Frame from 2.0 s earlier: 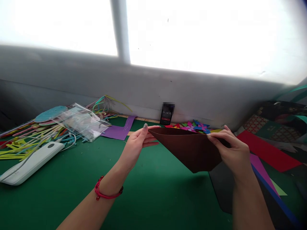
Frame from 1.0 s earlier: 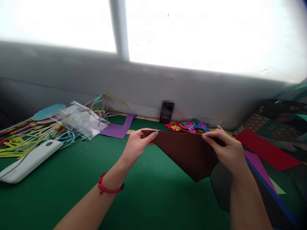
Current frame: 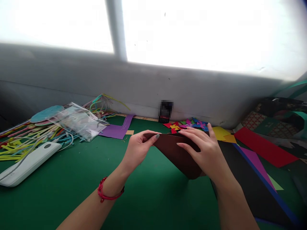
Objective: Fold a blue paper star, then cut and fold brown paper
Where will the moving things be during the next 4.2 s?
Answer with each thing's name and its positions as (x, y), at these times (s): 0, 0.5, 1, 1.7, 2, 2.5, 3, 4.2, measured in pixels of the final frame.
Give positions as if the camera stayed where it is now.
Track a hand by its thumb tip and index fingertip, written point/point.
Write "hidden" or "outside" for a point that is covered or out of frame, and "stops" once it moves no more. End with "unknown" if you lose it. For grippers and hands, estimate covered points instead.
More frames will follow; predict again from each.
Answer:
folded brown paper sheet: (185, 153) (188, 161) (191, 164) (192, 163) (192, 163) (193, 166) stops
left hand: (159, 135)/(161, 135) (162, 138)/(164, 138) (165, 140)/(166, 140) (159, 135)/(170, 146) (164, 140)/(173, 141) (162, 138)/(171, 147) (162, 139)/(167, 147) (171, 147)/(176, 143)
right hand: (183, 143)/(181, 133) (181, 142)/(180, 141) (183, 143)/(183, 145) (185, 144)/(186, 146) stops

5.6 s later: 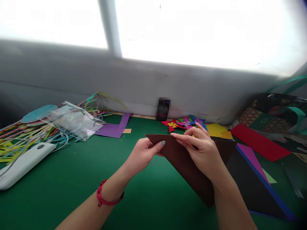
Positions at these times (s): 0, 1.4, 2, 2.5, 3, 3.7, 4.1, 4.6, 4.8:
left hand: (165, 143)/(171, 139) (168, 143)/(174, 144) (166, 142)/(176, 159) (173, 151)/(178, 152) (175, 154)/(182, 150) (148, 126)/(157, 129) (153, 131)/(158, 133) (150, 127)/(157, 126) (154, 131)/(162, 140)
right hand: (184, 139)/(173, 135) (185, 139)/(183, 140) (186, 139)/(184, 139) (186, 139)/(184, 140) (186, 138)/(183, 139) (183, 139)/(181, 140) stops

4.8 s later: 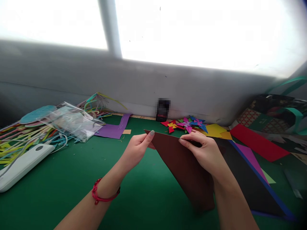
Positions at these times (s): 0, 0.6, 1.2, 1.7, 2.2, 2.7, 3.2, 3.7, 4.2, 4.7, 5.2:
left hand: (154, 132)/(162, 141) (176, 158)/(181, 152) (178, 159)/(182, 151) (168, 149)/(171, 142) (166, 148)/(171, 141) (167, 148)/(172, 142) (169, 149)/(175, 148) (170, 152)/(178, 148) (171, 152)/(179, 146) (172, 155)/(179, 148) (174, 158)/(179, 151)
right hand: (182, 141)/(180, 141) (184, 140)/(181, 141) (184, 139)/(182, 139) (189, 138)/(186, 136) (194, 136)/(186, 132) (194, 136)/(189, 135) (195, 136)/(191, 134) (195, 136)/(191, 134) (197, 135)/(192, 133) stops

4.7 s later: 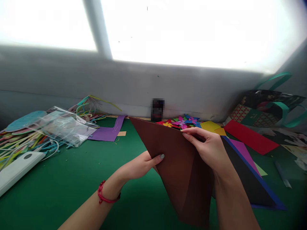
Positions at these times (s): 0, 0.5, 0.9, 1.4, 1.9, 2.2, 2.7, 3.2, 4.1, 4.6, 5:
folded brown paper sheet: (181, 165) (181, 164) (182, 163) (182, 162) (183, 162) (183, 160) (182, 159) (180, 157) (182, 162) stops
left hand: (164, 155)/(172, 148) (166, 158)/(172, 151) (167, 160)/(175, 153) (169, 162)/(177, 154) (171, 164)/(179, 156) (171, 166)/(179, 158) (174, 172)/(183, 165) (175, 172)/(184, 167) (176, 176)/(186, 166) (178, 185)/(187, 176) (179, 184)/(187, 179)
right hand: (187, 134)/(183, 132) (187, 134)/(183, 132) (187, 133)/(184, 131) (188, 133)/(184, 131) (190, 132)/(186, 130) (191, 131)/(187, 129) stops

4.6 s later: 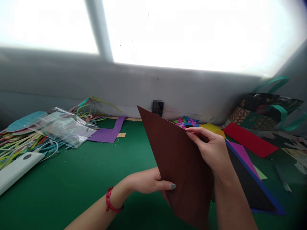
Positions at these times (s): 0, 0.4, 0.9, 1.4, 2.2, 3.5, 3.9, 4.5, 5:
folded brown paper sheet: (181, 165) (180, 164) (182, 165) (183, 161) (171, 155) (156, 160) (153, 156) (153, 156) (151, 154)
left hand: (176, 187)/(186, 179) (177, 186)/(185, 182) (180, 196)/(187, 198) (182, 198)/(189, 197) (157, 152)/(164, 145) (151, 167)/(155, 174) (155, 173)/(156, 189) (158, 180)/(161, 190) (160, 186)/(161, 193)
right hand: (191, 133)/(187, 130) (191, 133)/(187, 131) (192, 132)/(188, 130) (194, 132)/(189, 130) (187, 137)/(183, 132) (178, 166)/(175, 155) (173, 167)/(170, 155) stops

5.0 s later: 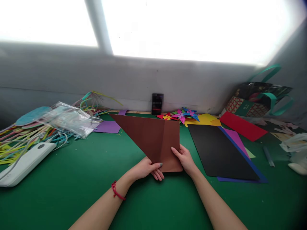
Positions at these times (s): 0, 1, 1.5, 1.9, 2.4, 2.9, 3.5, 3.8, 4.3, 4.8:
folded brown paper sheet: (153, 139) (150, 135) (149, 137) (150, 139) (154, 139) (159, 136) (164, 134) (166, 134) (168, 133) (161, 148)
left hand: (163, 164)/(164, 170) (154, 149)/(154, 165) (156, 151)/(154, 167) (158, 152)/(154, 167) (155, 150)/(151, 168) (148, 145)/(148, 164) (142, 141)/(144, 159) (138, 140)/(142, 156) (136, 138)/(142, 154) (140, 140)/(149, 143)
right hand: (175, 147)/(171, 140) (182, 143)/(170, 143) (163, 157)/(161, 164) (161, 158)/(159, 166) (165, 154)/(163, 163) (171, 149)/(167, 159) (179, 143)/(170, 156) (182, 142)/(174, 157) (190, 140)/(182, 152) (188, 141)/(180, 147)

